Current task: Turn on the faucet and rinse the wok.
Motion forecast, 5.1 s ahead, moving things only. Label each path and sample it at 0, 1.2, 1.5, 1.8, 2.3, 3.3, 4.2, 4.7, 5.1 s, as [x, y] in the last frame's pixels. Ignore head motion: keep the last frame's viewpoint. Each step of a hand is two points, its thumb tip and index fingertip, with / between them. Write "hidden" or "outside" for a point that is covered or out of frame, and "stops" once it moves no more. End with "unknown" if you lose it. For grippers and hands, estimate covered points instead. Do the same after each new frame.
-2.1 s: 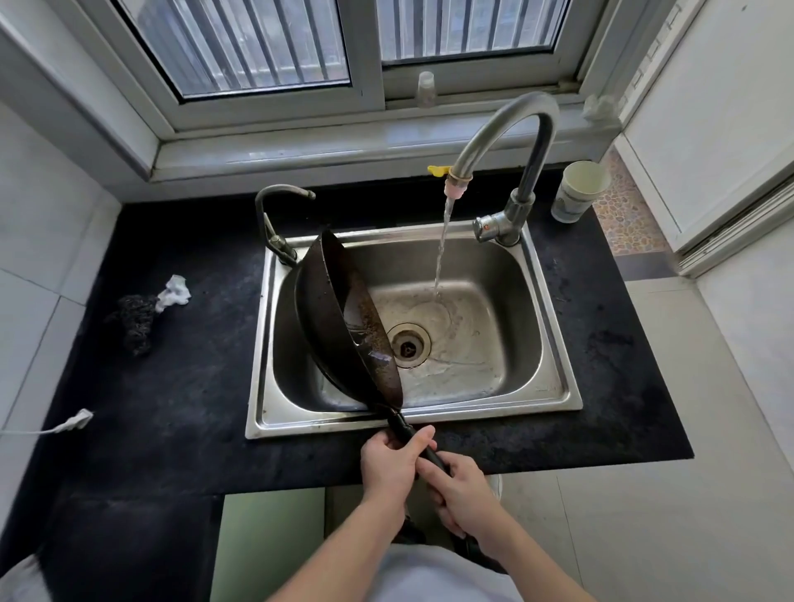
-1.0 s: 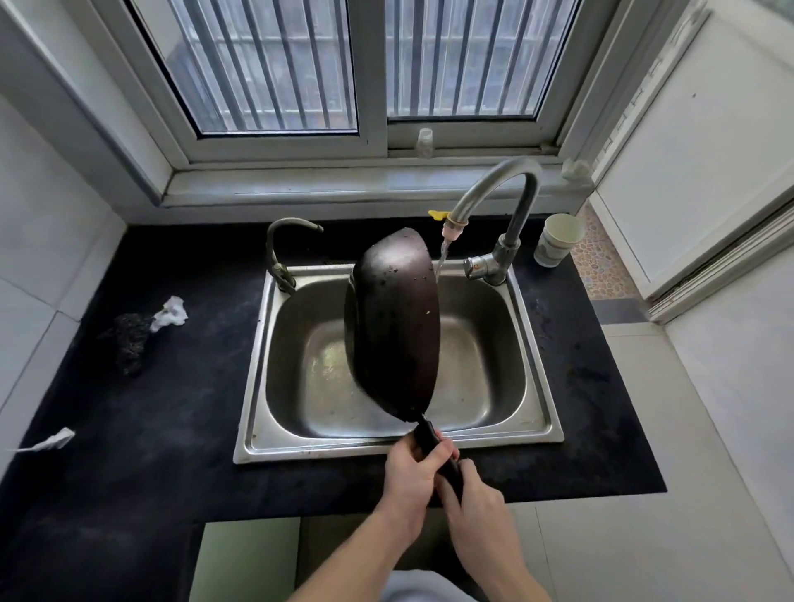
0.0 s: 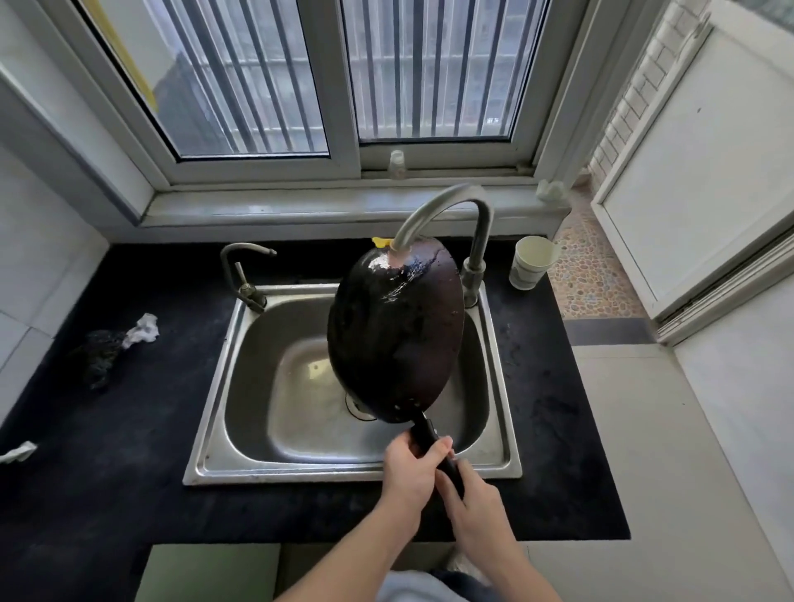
dark wok with black handle: [396, 330] [348, 339] [370, 351] [393, 337] [375, 293] [331, 362] [405, 359] [426, 340] [418, 332]
left hand: [446, 445]/[442, 441] [413, 436]/[411, 436] [418, 462]/[414, 458] [433, 454]/[427, 452] [430, 389]/[422, 387] [390, 466]/[387, 454] [468, 470]/[468, 475] [487, 445]/[482, 451] [486, 421]/[485, 427]
right hand: [437, 475]/[432, 464] [407, 465]/[404, 462] [408, 494]/[404, 479] [424, 489]/[419, 477] [421, 421]/[417, 425] [372, 487]/[387, 468] [440, 501]/[437, 501] [463, 472]/[470, 498] [466, 449]/[476, 470]

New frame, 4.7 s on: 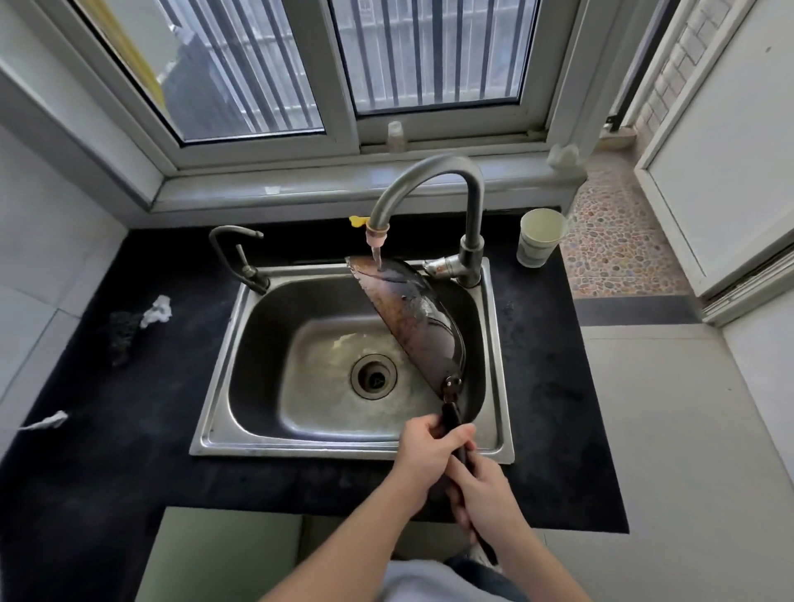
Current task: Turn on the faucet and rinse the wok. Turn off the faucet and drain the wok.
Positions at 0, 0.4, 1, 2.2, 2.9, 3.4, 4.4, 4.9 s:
dark wok with black handle: [412, 323] [402, 314] [404, 328] [316, 350] [326, 360] [339, 344] stops
left hand: [470, 431]/[468, 437] [470, 407]/[471, 413] [471, 424]/[476, 428] [380, 455]/[384, 456] [356, 479]/[371, 487] [359, 466]/[369, 481] [358, 460]/[367, 468] [359, 460]/[368, 469]
right hand: [444, 457]/[448, 484] [445, 435]/[454, 457] [447, 448]/[449, 468] [354, 477]/[370, 479] [329, 522]/[325, 525] [334, 503]/[332, 513] [408, 266]/[427, 276] [419, 259]/[439, 276]

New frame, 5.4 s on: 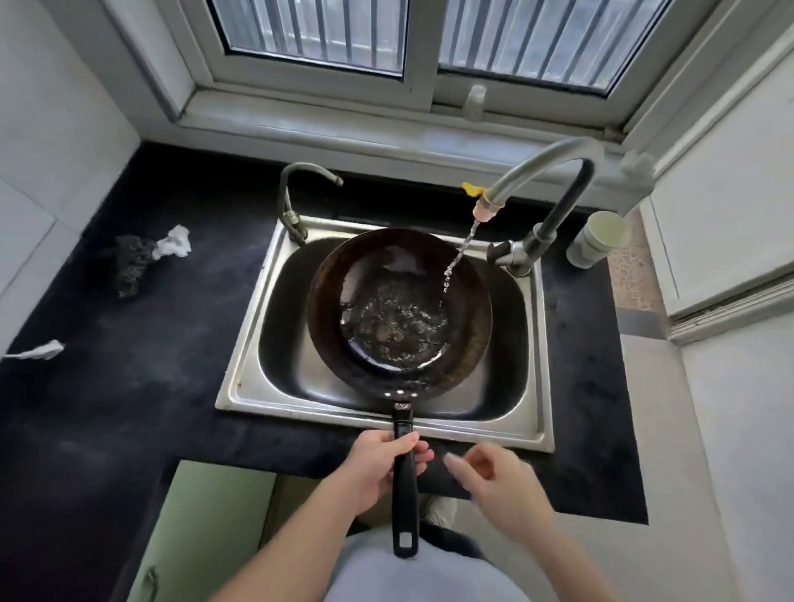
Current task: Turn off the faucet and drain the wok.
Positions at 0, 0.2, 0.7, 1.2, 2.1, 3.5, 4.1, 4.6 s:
dark wok with black handle: [399, 315] [397, 317] [395, 319] [375, 319] [370, 309] [392, 314] [379, 333] [371, 317]
left hand: [419, 440]/[423, 449] [419, 441]/[425, 449] [417, 443]/[425, 451] [407, 446]/[417, 445] [418, 429]/[423, 440] [443, 437]/[447, 445] [434, 458]/[436, 457] [425, 448]/[425, 438]
right hand: [443, 462]/[459, 477] [400, 487]/[414, 515] [391, 463]/[384, 466] [388, 461]/[383, 494] [400, 458]/[396, 474] [420, 463]/[433, 471] [404, 503]/[410, 505] [397, 483]/[409, 456]

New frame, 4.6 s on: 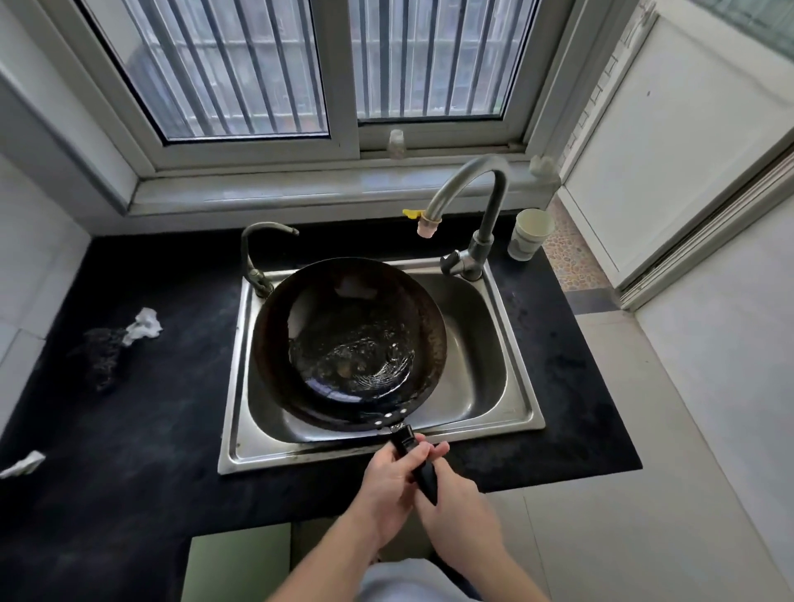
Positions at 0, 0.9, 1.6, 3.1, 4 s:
dark wok with black handle: [350, 345] [330, 365] [335, 360] stops
left hand: [429, 451]/[427, 443] [418, 466]/[414, 461] [418, 465]/[411, 466] [420, 450]/[417, 465] [413, 456]/[410, 466]
right hand: [412, 490]/[417, 464] [408, 493]/[406, 488] [413, 494]/[411, 509] [410, 487]/[419, 505] [402, 492]/[411, 507]

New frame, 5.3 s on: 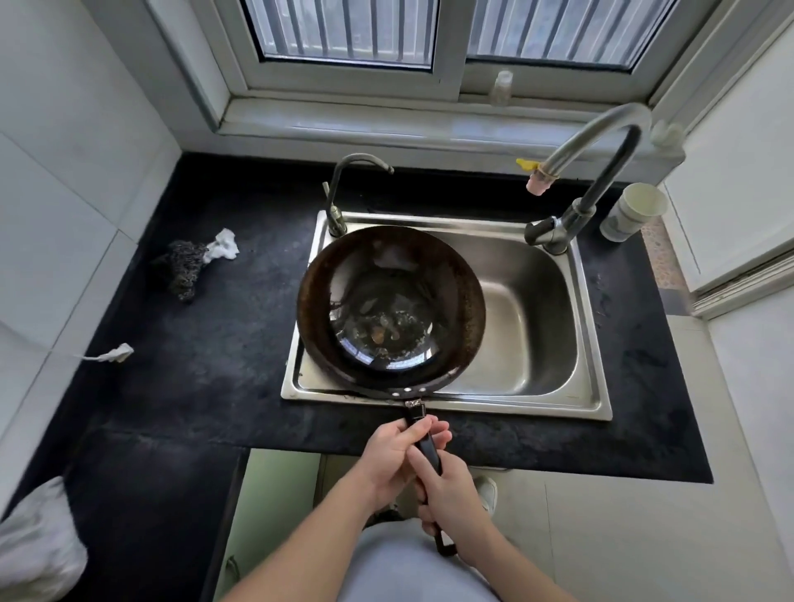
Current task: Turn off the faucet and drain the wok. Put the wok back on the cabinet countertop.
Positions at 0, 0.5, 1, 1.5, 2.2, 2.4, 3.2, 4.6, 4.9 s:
dark wok with black handle: [391, 313] [381, 306] [354, 400] outside hidden hidden hidden hidden hidden
left hand: [429, 424]/[439, 424] [445, 413]/[458, 417] [469, 480]/[477, 475] outside outside outside unknown
right hand: [409, 453]/[415, 479] [432, 450]/[439, 478] [481, 531]/[502, 553] outside outside outside unknown

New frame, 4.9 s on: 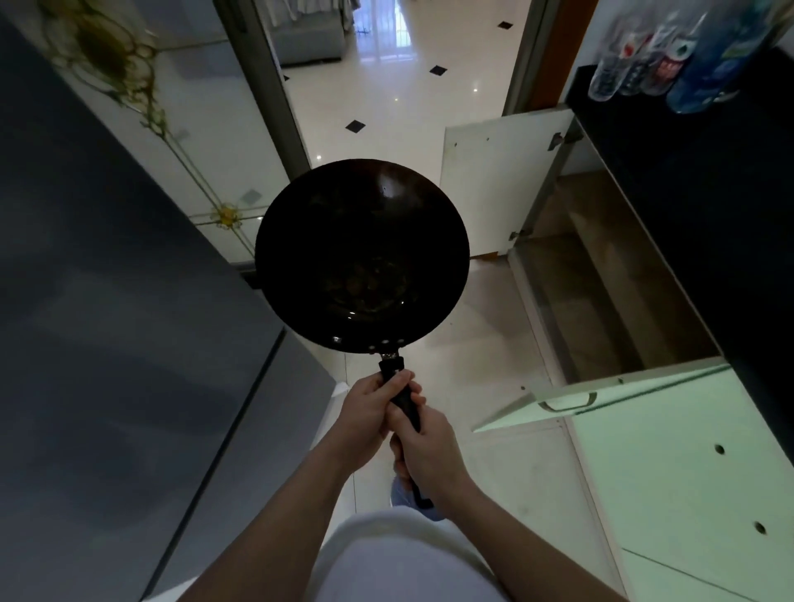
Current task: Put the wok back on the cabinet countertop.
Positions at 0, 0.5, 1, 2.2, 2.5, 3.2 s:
dark wok with black handle: [362, 257] [452, 158] [569, 119] outside outside outside
left hand: [408, 377]/[417, 385] [471, 270]/[478, 279] [539, 213]/[543, 224] [710, 180]/[706, 193] [751, 188]/[742, 207] [753, 188]/[742, 206]
right hand: [392, 409]/[392, 433] [451, 289]/[449, 308] [513, 221]/[505, 228] [682, 173]/[657, 181] [717, 185]/[693, 190] [728, 172]/[707, 172]

